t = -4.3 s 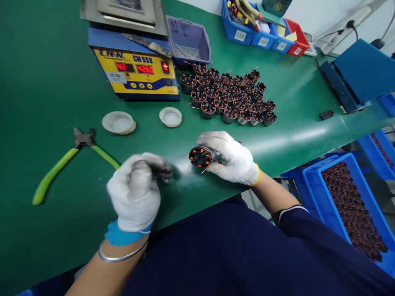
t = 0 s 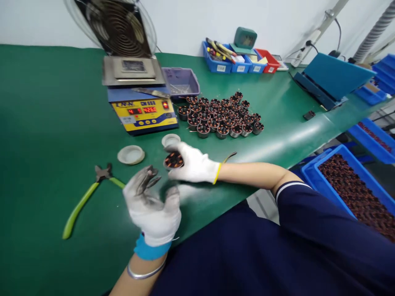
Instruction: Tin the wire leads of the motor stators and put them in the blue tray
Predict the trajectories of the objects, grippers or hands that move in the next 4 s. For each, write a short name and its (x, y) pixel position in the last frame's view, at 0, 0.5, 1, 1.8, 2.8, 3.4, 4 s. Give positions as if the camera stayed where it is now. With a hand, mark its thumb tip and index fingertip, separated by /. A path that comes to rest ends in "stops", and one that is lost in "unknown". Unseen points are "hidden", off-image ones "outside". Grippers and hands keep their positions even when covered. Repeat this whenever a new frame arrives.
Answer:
copper-wound motor stator: (175, 160) (154, 180) stops
copper-wound motor stator: (204, 130) (199, 150) (192, 178) (194, 199) (201, 181) (205, 176) (192, 148)
left hand: (176, 184)/(153, 173) (195, 193)/(192, 183) (184, 167)/(200, 171) unknown
right hand: (166, 172)/(162, 148) (196, 143)/(191, 119) (198, 179)/(185, 157) (192, 190)/(192, 189) (201, 190)/(193, 171) (209, 180)/(198, 165) (195, 157)/(180, 140)

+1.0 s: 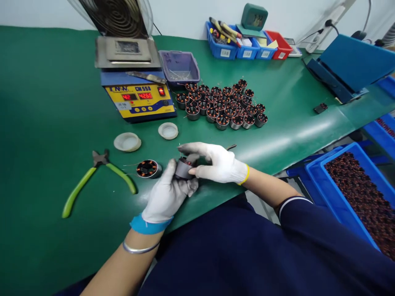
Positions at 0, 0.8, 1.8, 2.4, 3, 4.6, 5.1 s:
copper-wound motor stator: (184, 169) (180, 189) (193, 171) (198, 167) (188, 138) hidden hidden
right hand: (190, 169)/(178, 146) (179, 180)/(180, 179) (193, 181)/(185, 161) (202, 171)/(190, 155) (190, 147)/(175, 128) unknown

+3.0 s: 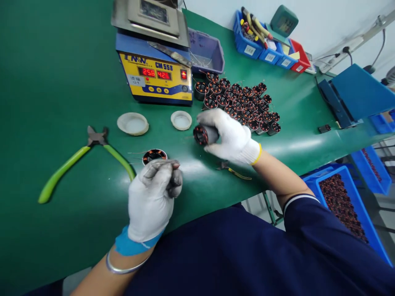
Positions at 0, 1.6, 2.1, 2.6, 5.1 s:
copper-wound motor stator: (205, 135) hidden hidden hidden (177, 154)
left hand: (176, 163)/(175, 170) (206, 176)/(202, 172) (205, 175)/(202, 171) (207, 177)/(203, 172) (209, 180)/(214, 186)

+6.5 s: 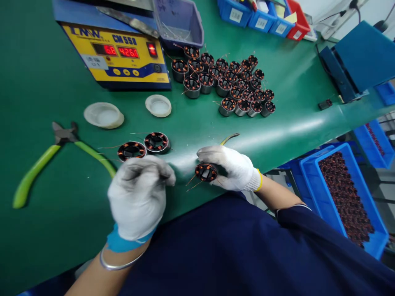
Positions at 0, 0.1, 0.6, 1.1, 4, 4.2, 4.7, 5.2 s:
copper-wound motor stator: (206, 172) (207, 172) (206, 171) (192, 151) (171, 51) (185, 120) (177, 134) (181, 132)
left hand: (166, 164)/(167, 170) (172, 165)/(177, 171) (187, 168)/(181, 181) (159, 153)/(161, 169) (189, 169)/(186, 166) (180, 168)/(160, 151) (182, 160)/(154, 145) (178, 169)/(147, 144)
right hand: (209, 179)/(198, 161) (210, 179)/(199, 160) (209, 181)/(198, 160) (200, 156)/(175, 131) (168, 57)/(169, 37) (178, 127)/(177, 102) (186, 158)/(180, 127) (200, 155)/(194, 127)

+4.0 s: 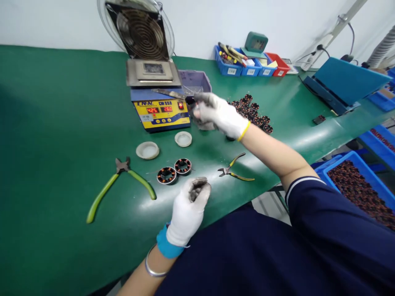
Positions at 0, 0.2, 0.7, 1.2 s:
copper-wound motor stator: (194, 107) (203, 147) (198, 158) (200, 157)
left hand: (209, 184)/(206, 182) (202, 184)/(187, 172) (202, 178)/(180, 168) (200, 185)/(177, 168)
right hand: (193, 111)/(193, 99) (198, 153)/(197, 136) (205, 177)/(199, 153) (215, 173)/(209, 152)

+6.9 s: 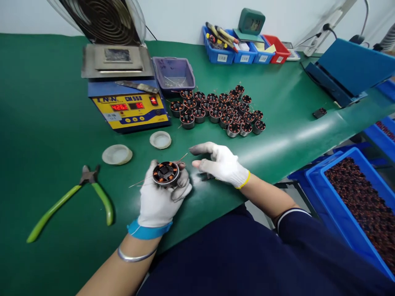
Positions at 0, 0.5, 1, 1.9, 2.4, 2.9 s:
copper-wound motor stator: (166, 174) (186, 177) (179, 183) (184, 178) (193, 166) (194, 166)
left hand: (158, 161)/(182, 169) (169, 164)/(172, 170) unknown
right hand: (189, 164)/(189, 153) (186, 166)/(188, 166) (182, 176)/(184, 171) (212, 134)/(205, 135) (195, 176)/(186, 155) (195, 175)/(191, 156)

